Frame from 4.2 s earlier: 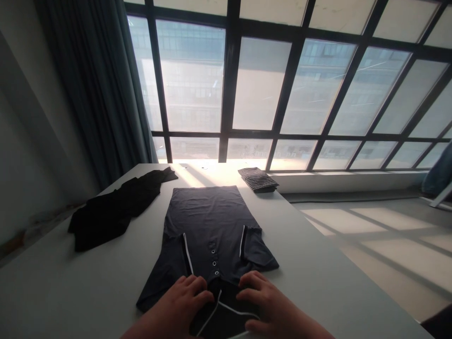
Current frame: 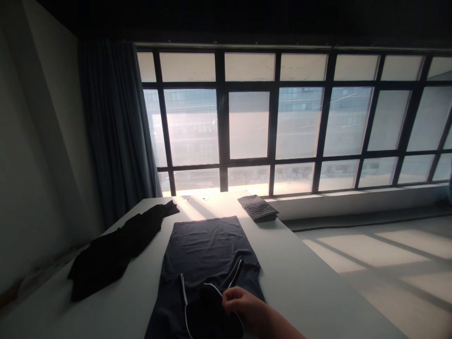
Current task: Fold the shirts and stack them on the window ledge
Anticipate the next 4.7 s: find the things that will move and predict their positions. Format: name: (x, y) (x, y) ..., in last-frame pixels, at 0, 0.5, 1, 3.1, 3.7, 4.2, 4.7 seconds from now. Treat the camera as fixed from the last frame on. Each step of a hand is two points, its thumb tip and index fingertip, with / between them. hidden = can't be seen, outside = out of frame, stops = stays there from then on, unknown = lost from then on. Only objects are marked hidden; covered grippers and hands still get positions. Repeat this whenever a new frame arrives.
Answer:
right hand: (226, 315)/(224, 312) (230, 310)/(224, 304) (222, 306)/(223, 293) (229, 278)/(233, 282) (232, 274)/(233, 283) (232, 276)/(234, 284) (236, 269)/(237, 279)

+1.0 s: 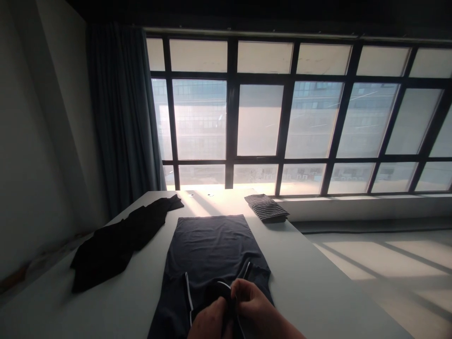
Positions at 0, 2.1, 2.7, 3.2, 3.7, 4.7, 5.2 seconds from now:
left hand: (225, 326)/(231, 311) (207, 322)/(212, 326) outside (186, 295)/(192, 287) (200, 310)/(206, 301) unknown
right hand: (232, 315)/(232, 300) (240, 284)/(244, 289) (245, 281)/(246, 291) (245, 284)/(246, 293) (250, 277)/(250, 287) (241, 292)/(245, 301) (232, 315)/(238, 312)

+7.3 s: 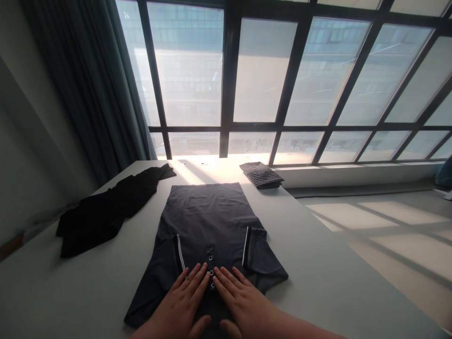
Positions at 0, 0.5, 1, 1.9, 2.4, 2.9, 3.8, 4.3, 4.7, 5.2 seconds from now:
navy polo shirt with white trim: (209, 241) (209, 242) (209, 241) (208, 241) (208, 241) (206, 245) (207, 248) (175, 258) (181, 256) (229, 230)
left hand: (205, 317)/(213, 275) (201, 307)/(210, 275) (145, 265)/(151, 261) (110, 271)/(109, 277) (147, 273)/(151, 254) (181, 316)/(194, 282) (178, 336)/(200, 308) unknown
right hand: (221, 333)/(210, 279) (227, 330)/(215, 282) (270, 255)/(267, 238) (280, 248)/(279, 242) (295, 249)/(286, 249) (245, 310)/(227, 281) outside/(211, 318) (213, 263)/(205, 247) (242, 228)/(239, 216) (285, 239)/(289, 228)

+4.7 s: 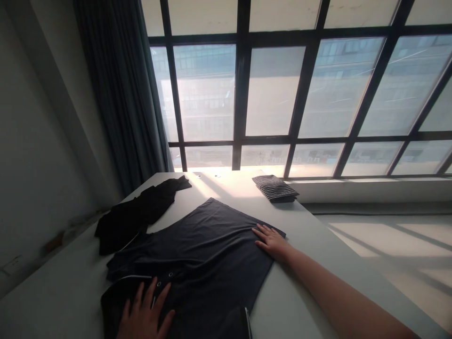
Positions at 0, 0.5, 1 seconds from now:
navy polo shirt with white trim: (196, 265) (242, 243) (244, 263)
left hand: (169, 309)/(170, 283) (202, 234)/(205, 228) (177, 289)/(188, 277)
right hand: (255, 242)/(252, 230) (301, 257)/(305, 245) outside

